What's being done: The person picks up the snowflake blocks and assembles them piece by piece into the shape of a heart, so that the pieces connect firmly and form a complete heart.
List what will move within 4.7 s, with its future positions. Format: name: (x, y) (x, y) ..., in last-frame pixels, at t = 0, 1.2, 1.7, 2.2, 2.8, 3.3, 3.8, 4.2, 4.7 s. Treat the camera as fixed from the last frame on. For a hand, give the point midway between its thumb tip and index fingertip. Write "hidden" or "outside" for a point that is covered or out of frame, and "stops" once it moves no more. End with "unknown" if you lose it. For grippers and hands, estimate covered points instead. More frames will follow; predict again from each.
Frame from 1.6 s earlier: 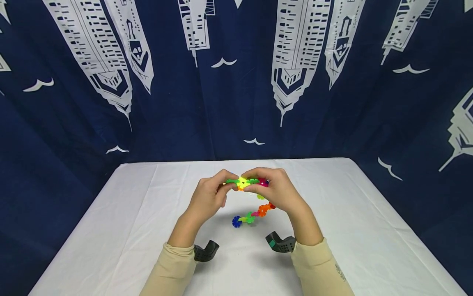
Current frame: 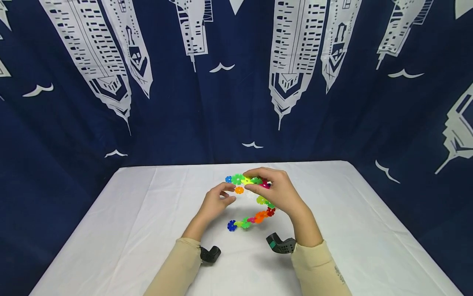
white snowflake block: hidden hidden hidden (222, 206) (222, 198) (225, 182) (228, 180) stops
left hand: (241, 192) (250, 200) (238, 208) (232, 209) (228, 193) (232, 182) (236, 180) (238, 183) (240, 180)

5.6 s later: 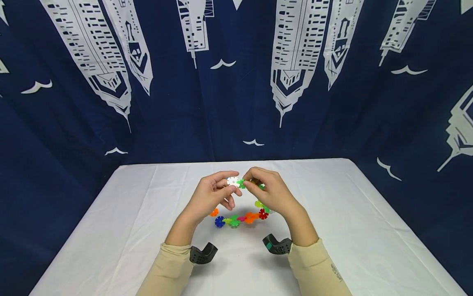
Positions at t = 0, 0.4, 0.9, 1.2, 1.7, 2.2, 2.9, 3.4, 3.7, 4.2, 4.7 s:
orange snowflake block: (214, 212) (214, 212) (214, 212) (214, 212) (213, 212) (212, 209) (215, 193) (219, 182) (223, 183) (230, 184) (230, 185)
left hand: (243, 180) (232, 184) (218, 198) (218, 208) (220, 212) (217, 208) (219, 190) (223, 179) (227, 179) (234, 183) (234, 183)

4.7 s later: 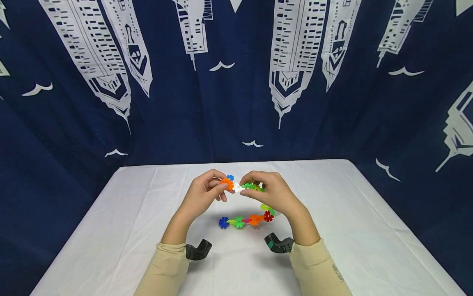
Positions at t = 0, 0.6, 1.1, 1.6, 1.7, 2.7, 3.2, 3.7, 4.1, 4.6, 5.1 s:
multicolored snowflake block chain: (265, 207) (265, 207) (265, 208) (262, 209) (263, 209) (272, 203) (279, 202) (279, 203) (279, 204) (277, 205) (268, 207)
white snowflake block: (237, 187) (238, 188) (239, 185) (239, 184) (241, 184) (252, 178) (260, 174) (259, 175) (257, 176) (256, 177) (250, 181)
orange snowflake block: (228, 185) (229, 184) (231, 181) (230, 180) (232, 180) (243, 176) (251, 172) (250, 173) (249, 173) (247, 175) (241, 178)
light blue snowflake block: (230, 178) (230, 178) (230, 178) (230, 178) (230, 178) (230, 178) (230, 178) (230, 182) (226, 191) (219, 203) (214, 197)
neon yellow snowflake block: (227, 185) (227, 185) (227, 185) (227, 185) (227, 185) (227, 185) (227, 185) (227, 186) (225, 195) (220, 208) (217, 208)
left hand: (233, 184) (234, 184) (236, 183) (237, 182) (237, 182) (232, 188) (234, 182) (234, 184) (232, 192) (225, 203) (219, 195)
right hand: (246, 190) (246, 190) (246, 187) (244, 186) (242, 186) (253, 179) (261, 175) (261, 176) (260, 176) (258, 178) (251, 181)

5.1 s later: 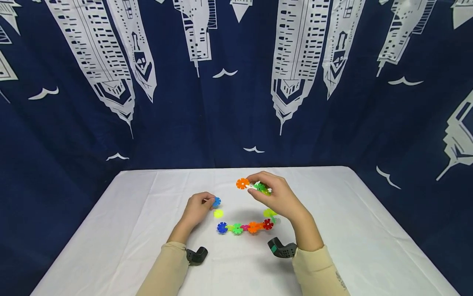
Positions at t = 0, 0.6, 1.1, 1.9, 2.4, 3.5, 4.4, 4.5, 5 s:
orange snowflake block: (242, 183) (239, 187) (238, 189) (239, 190) (239, 190) (247, 191) (255, 189) stops
light blue snowflake block: (216, 201) (221, 185) (227, 187) (230, 188) (231, 187) (236, 188) (244, 186) stops
left hand: (220, 200) (226, 183) (231, 185) (236, 186) (237, 185) (232, 183) (227, 206) (226, 208) (224, 213)
right hand: (253, 187) (248, 190) (246, 192) (247, 191) (245, 191) (242, 191) (250, 189) stops

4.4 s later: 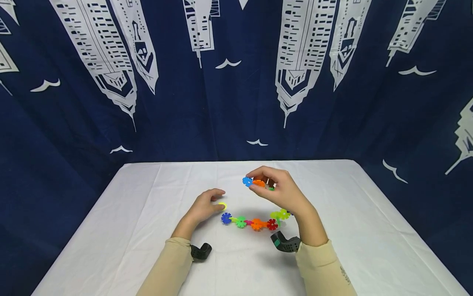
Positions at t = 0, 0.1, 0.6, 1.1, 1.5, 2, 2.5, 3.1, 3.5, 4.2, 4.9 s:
multicolored snowflake block chain: (275, 215) (275, 216) (276, 216) (276, 216) (277, 216) (277, 216) (276, 216) (275, 215) (275, 215) (260, 197) (251, 191)
white snowflake block: hidden hidden hidden hidden hidden hidden hidden hidden hidden (242, 175) (225, 183)
orange snowflake block: (259, 183) (260, 184) (258, 185) (257, 185) (257, 185) (256, 186) (256, 186) (254, 186) (253, 185) (233, 174) (219, 187)
light blue snowflake block: (248, 182) (248, 181) (246, 183) (246, 183) (245, 185) (244, 185) (244, 185) (243, 185) (242, 185) (225, 175) (213, 190)
neon yellow snowflake block: (222, 206) (222, 206) (222, 206) (221, 193) (228, 180) (233, 182) (234, 181) (235, 182) (233, 183) (217, 176) (208, 194)
left hand: (230, 199) (229, 202) (228, 207) (228, 194) (235, 180) (240, 181) (240, 182) (242, 185) (245, 185) (227, 174) (214, 192)
right hand: (253, 183) (255, 183) (252, 185) (252, 186) (251, 187) (250, 187) (250, 186) (249, 186) (248, 187) (268, 184) (262, 180)

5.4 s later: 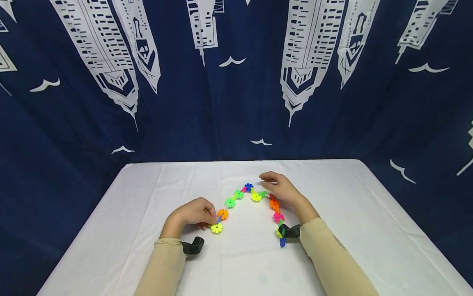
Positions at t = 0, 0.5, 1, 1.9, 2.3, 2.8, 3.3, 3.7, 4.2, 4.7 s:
multicolored snowflake block chain: (253, 199) (253, 203) (246, 201) (243, 201) stops
orange snowflake block: (222, 215) (226, 220) (223, 222) (230, 226) (233, 217) hidden hidden hidden (237, 227) (236, 227)
light blue snowflake block: (219, 220) (221, 226) (222, 230) (233, 229) (236, 228) (239, 227) stops
neon yellow snowflake block: (217, 228) (218, 234) (222, 239) (236, 235) (238, 234) (243, 233) stops
left hand: (220, 222) (233, 215) (229, 224) (241, 232) (242, 232) (249, 237) stops
right hand: (267, 181) (277, 207) (276, 212) (264, 227) (260, 228) (257, 227) stops

